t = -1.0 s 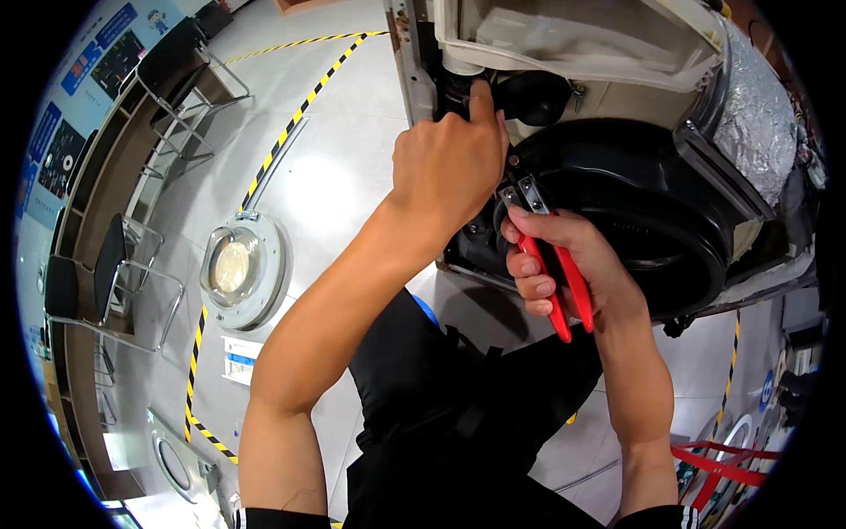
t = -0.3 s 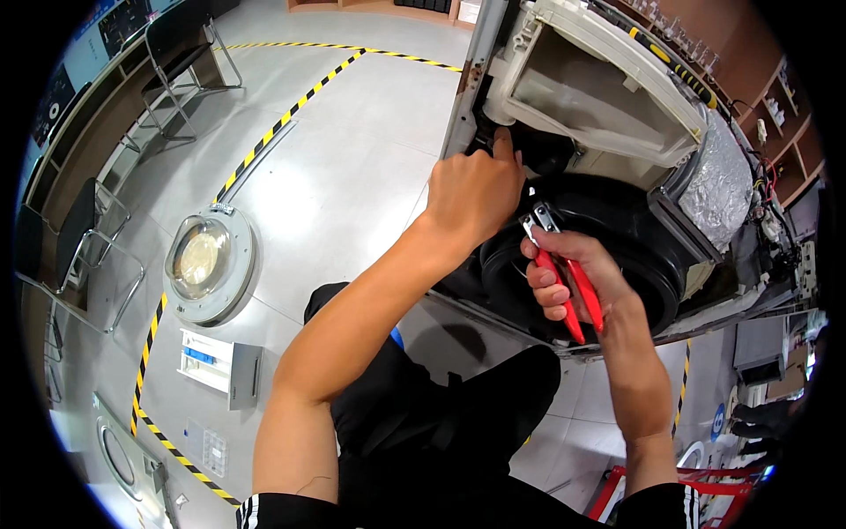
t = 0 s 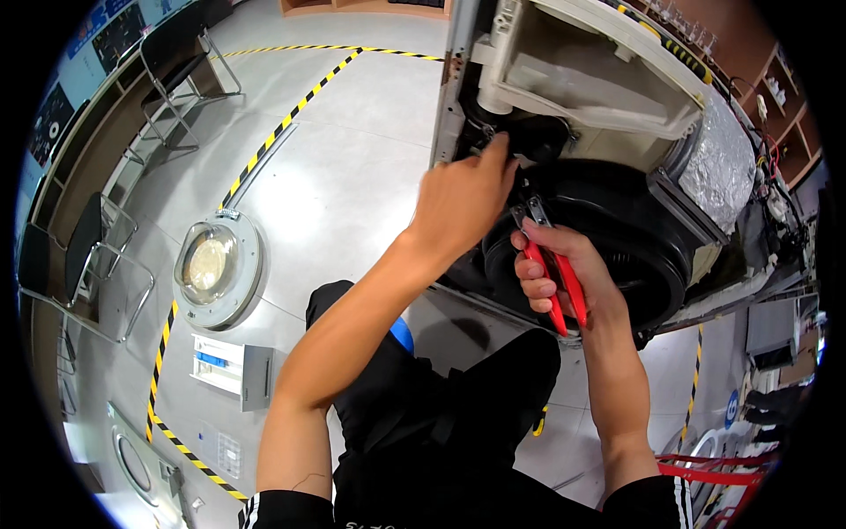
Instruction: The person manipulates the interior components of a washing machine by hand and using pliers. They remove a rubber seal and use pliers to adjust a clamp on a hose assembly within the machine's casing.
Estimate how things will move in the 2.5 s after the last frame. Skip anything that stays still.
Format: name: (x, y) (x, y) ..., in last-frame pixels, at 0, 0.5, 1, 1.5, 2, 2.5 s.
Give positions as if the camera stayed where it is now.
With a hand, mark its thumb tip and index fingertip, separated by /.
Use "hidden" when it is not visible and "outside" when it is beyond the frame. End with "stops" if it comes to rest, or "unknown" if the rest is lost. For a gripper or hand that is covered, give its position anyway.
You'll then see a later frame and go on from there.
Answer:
red-handled pliers: (542, 245) (535, 256) (518, 245) (500, 243) (515, 248) (527, 254)
left hand: (509, 168)/(495, 138) (516, 110)/(475, 109) (496, 95)/(466, 98) (484, 88)/(454, 89) (487, 95)/(461, 103) (493, 94)/(466, 106)
right hand: (531, 219)/(526, 246) (520, 232)/(516, 257) (506, 220)/(501, 245) (484, 217)/(482, 241) (501, 226)/(496, 253) (509, 226)/(508, 254)

